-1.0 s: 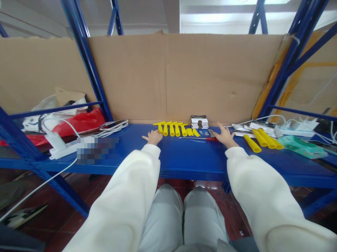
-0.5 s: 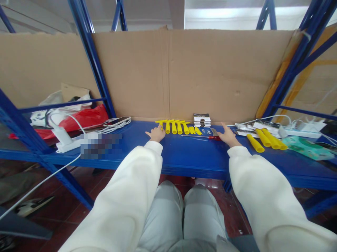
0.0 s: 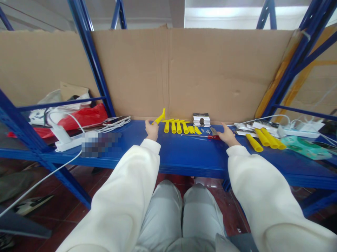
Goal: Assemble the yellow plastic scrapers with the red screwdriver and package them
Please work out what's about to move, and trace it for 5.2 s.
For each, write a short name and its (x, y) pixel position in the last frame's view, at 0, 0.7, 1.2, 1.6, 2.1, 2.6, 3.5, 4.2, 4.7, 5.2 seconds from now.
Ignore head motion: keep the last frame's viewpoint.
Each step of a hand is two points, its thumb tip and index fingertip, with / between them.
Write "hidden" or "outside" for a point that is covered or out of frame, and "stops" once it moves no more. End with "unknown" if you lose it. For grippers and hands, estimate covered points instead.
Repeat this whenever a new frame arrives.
yellow plastic scraper body: (160, 118) (154, 109) (162, 109) (174, 120) (174, 127) (171, 130) (172, 131) (177, 126) (175, 129) (176, 130)
red screwdriver: (209, 137) (209, 137) (209, 137) (209, 137) (209, 137) (210, 137) (216, 137) stops
left hand: (155, 122)/(153, 117) (167, 119)/(157, 109) (167, 118)/(161, 108) (171, 125)/(171, 121) (172, 131)/(178, 122) (173, 132)/(181, 122) (178, 131)/(178, 121) (180, 129)/(183, 120) (177, 131)/(182, 124) (179, 132)/(184, 126)
right hand: (216, 131)/(218, 122) (217, 132)/(219, 123) (218, 132)/(220, 123) (212, 132)/(211, 129) (212, 134)/(209, 136) unknown

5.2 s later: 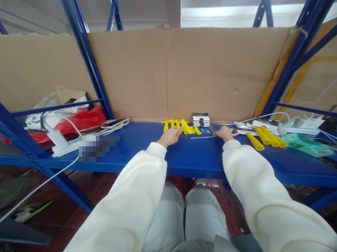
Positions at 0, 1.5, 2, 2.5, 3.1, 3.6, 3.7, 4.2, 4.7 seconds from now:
metal scraper blade: (214, 131) (196, 127) (192, 129) stops
left hand: (179, 133)/(184, 127) (184, 135)/(188, 129) (185, 136)/(188, 129) (184, 135)/(188, 129) (186, 137)/(192, 130) (181, 135)/(191, 129) (180, 135)/(190, 129) (183, 135)/(189, 131) (184, 135)/(190, 130)
right hand: (213, 130)/(218, 130) (194, 130)/(200, 134) (191, 133)/(196, 135) (191, 133)/(199, 136) (190, 134)/(199, 136) (194, 131)/(198, 134) (198, 130)/(200, 132) (199, 131)/(199, 131) (203, 132)/(202, 130)

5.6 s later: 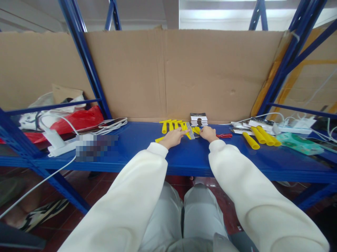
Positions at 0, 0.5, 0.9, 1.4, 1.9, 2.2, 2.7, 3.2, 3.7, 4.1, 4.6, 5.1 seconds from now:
small yellow clamp plate: (197, 130) (202, 122) (203, 128) (204, 129) (203, 131) (201, 129) (194, 127) (189, 130) (189, 131) (189, 132) stops
left hand: (182, 135)/(189, 130) (182, 135)/(189, 130) (182, 135)/(189, 130) (182, 135)/(189, 130) (182, 135)/(189, 131) (182, 136)/(188, 131) (182, 136)/(186, 124) (182, 137)/(186, 124) (182, 136)/(187, 124) (182, 136)/(188, 131) stops
right hand: (201, 131)/(201, 132) (208, 122)/(207, 123) (205, 122)/(204, 122) (203, 124)/(202, 124) (202, 128)/(203, 126) (199, 129)/(200, 127) (192, 125)/(196, 127) (187, 129)/(194, 131) (187, 129)/(192, 131) (194, 127)/(195, 126) (210, 133)/(204, 131) (205, 133)/(199, 131)

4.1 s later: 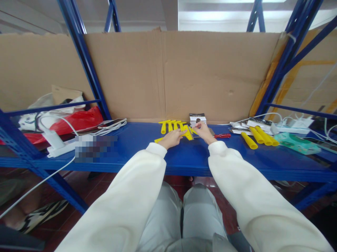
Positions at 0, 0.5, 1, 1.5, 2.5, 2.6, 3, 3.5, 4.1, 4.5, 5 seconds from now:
small yellow clamp plate: (188, 132) (188, 134) (189, 135) (190, 135) (192, 137) (192, 136) (192, 137) (192, 137) (193, 137) (190, 135) (189, 135)
small metal screw: hidden hidden hidden hidden hidden (197, 128) (192, 132) (191, 134) hidden hidden hidden
left hand: (181, 137)/(187, 131) (181, 137)/(187, 132) (182, 138)/(187, 133) (183, 138)/(189, 134) (185, 140)/(191, 136) (185, 140)/(191, 136) (184, 140)/(191, 137) (185, 140)/(191, 137) (185, 139)/(192, 136) (184, 138)/(189, 134) (184, 138)/(188, 130)
right hand: (193, 127)/(194, 126) (209, 133)/(203, 131) (205, 133)/(198, 131) (202, 133)/(197, 132) unknown

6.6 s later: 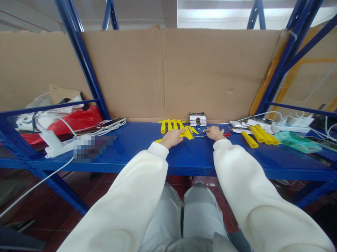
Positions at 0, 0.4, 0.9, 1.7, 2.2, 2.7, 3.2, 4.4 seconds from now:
small yellow clamp plate: (188, 133) (188, 133) (189, 134) (188, 132) (184, 123) stops
small metal screw: hidden hidden hidden hidden (199, 125) (191, 125) (190, 127) hidden
left hand: (181, 138)/(185, 129) (181, 138)/(185, 129) (182, 138)/(185, 129) (182, 136)/(185, 127) (185, 130)/(185, 129) (187, 132)/(185, 131) stops
right hand: (207, 132)/(203, 131) (205, 131)/(201, 132) (203, 132)/(200, 133) (202, 133)/(200, 136) (198, 126)/(197, 127) (189, 126)/(191, 128) (187, 126)/(190, 127) (187, 127)/(190, 125)

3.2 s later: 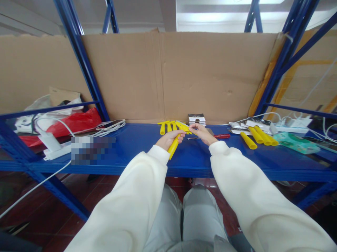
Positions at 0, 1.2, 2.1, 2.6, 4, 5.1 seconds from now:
red screwdriver: (215, 137) (215, 137) (215, 137) (215, 137) hidden (209, 131)
small yellow clamp plate: (183, 127) (183, 127) (179, 127) (179, 127) (180, 127) (174, 127)
left hand: (186, 133)/(184, 133) (187, 134)/(184, 131) (184, 134)/(182, 131) (184, 135)/(182, 132) (184, 135)/(183, 132) (178, 134)/(177, 132)
right hand: (187, 128)/(189, 128) (187, 129)/(190, 126) (211, 132)/(208, 132) (210, 132)/(209, 132) unknown

